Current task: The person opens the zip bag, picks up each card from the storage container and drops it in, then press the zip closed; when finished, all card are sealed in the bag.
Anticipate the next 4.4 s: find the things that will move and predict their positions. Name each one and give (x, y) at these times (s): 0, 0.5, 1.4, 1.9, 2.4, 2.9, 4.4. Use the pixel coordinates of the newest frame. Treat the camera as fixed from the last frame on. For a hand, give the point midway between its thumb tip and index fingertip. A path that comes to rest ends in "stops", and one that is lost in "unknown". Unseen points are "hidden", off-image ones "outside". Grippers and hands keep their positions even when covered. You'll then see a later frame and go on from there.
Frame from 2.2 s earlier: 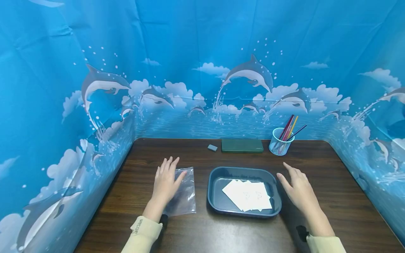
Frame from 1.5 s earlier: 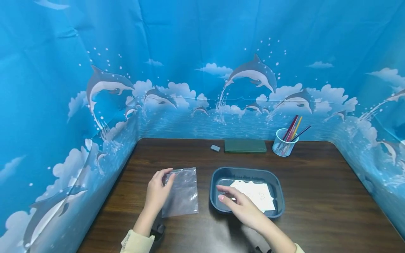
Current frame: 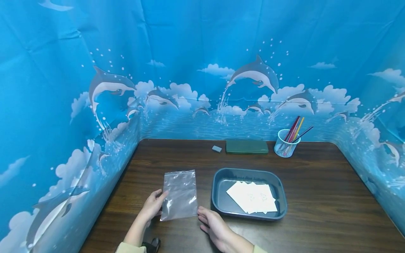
clear plastic zip bag: (179, 195) (182, 200) (185, 186) (205, 178) (225, 198) (226, 188) (218, 180)
left hand: (159, 191) (163, 196) (162, 183) (182, 175) (206, 186) (201, 175) (219, 196)
right hand: (194, 209) (193, 214) (193, 211) (219, 194) (250, 175) (249, 185) (222, 198)

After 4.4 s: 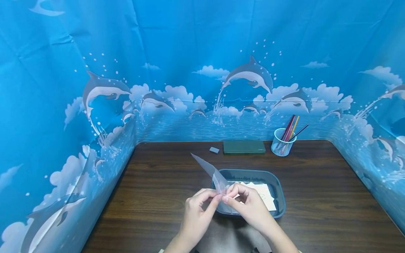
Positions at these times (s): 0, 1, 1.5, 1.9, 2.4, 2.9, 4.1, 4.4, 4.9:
clear plastic zip bag: (216, 181) (206, 190) (199, 195) (210, 198) (208, 199) (189, 187) (185, 191) (182, 189) (180, 189)
white card with butterfly drawing: (264, 197) (264, 197) (264, 197) (264, 197) (264, 197) hidden (256, 197) (256, 198) (253, 197)
left hand: (217, 197) (211, 204) (223, 209) (217, 208) (215, 200) (194, 187) (190, 191) (187, 189) (186, 189)
right hand: (220, 199) (220, 193) (215, 204) (212, 212) (208, 208) (239, 184) (251, 195) (249, 194) (252, 190)

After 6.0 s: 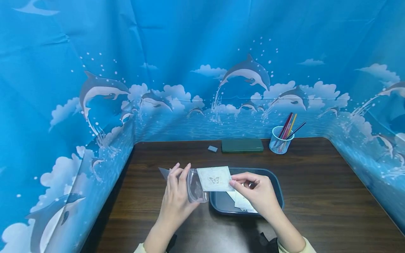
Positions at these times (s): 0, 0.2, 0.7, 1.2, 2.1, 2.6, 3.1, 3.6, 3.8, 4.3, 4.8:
clear plastic zip bag: (186, 184) (185, 183) (191, 186) (195, 189) (191, 192) (180, 188) (181, 188) (181, 188) (182, 188) (181, 187) (183, 184)
white card with butterfly drawing: (215, 179) (213, 179) (205, 187) (205, 193) (182, 192) (170, 190) (171, 190) (171, 190) (172, 190) stops
white card with butterfly drawing: (242, 192) (242, 192) (242, 192) (242, 192) (242, 192) (242, 192) (242, 194) (243, 192) (242, 189) (240, 177) (229, 168)
left hand: (191, 184) (190, 182) (198, 185) (205, 190) (204, 192) (191, 187) (191, 187) (192, 187) (192, 187) (192, 185) (193, 183)
right hand: (227, 181) (224, 183) (213, 188) (205, 194) (216, 188) (243, 191) (241, 193) (242, 190) (244, 187) (248, 174) (241, 175)

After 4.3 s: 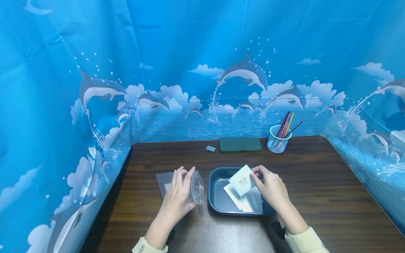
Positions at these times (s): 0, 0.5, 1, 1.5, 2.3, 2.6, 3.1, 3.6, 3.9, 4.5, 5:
clear plastic zip bag: (180, 188) (182, 186) (183, 186) (188, 188) (196, 192) (198, 194) (188, 191) (179, 190) stops
white card with butterfly drawing: (242, 181) (231, 173) (222, 180) (212, 187) (206, 198) hidden hidden hidden hidden hidden hidden
left hand: (191, 186) (193, 184) (193, 184) (199, 186) (209, 193) (213, 196) (200, 190) (190, 188) stops
right hand: (247, 174) (240, 175) (231, 183) (220, 190) (207, 200) (209, 205) (225, 188) (245, 196) (246, 194) (245, 193) (247, 187)

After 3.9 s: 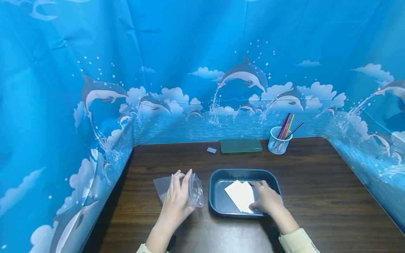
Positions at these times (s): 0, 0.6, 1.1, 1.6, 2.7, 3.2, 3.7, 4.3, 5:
clear plastic zip bag: (180, 191) (180, 192) (179, 191) (178, 190) (184, 189) (190, 190) (193, 193) (184, 193) (177, 194)
plain white card: (251, 198) (251, 198) (250, 198) (239, 174) (212, 187) (208, 193) (205, 200) hidden hidden
left hand: (190, 189) (190, 190) (189, 189) (189, 188) (195, 187) (201, 189) (206, 193) (194, 192) (186, 192)
right hand: (246, 196) (245, 194) (247, 188) (247, 170) (222, 186) (212, 191) (204, 201) (228, 186) (244, 192)

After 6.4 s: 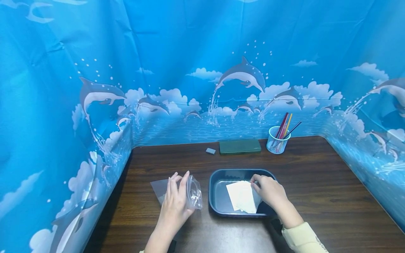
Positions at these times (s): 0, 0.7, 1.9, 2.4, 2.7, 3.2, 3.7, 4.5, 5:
clear plastic zip bag: (178, 193) (179, 191) (182, 190) (189, 192) (192, 193) (197, 196) (179, 192) stops
plain white card: (249, 197) (240, 177) (210, 189) (206, 198) (206, 200) hidden hidden hidden hidden
left hand: (188, 191) (188, 189) (192, 187) (200, 191) (203, 193) (208, 197) (188, 192) stops
right hand: (247, 186) (246, 174) (219, 189) (211, 197) (208, 198) (205, 200) (232, 186) (232, 193) (235, 192)

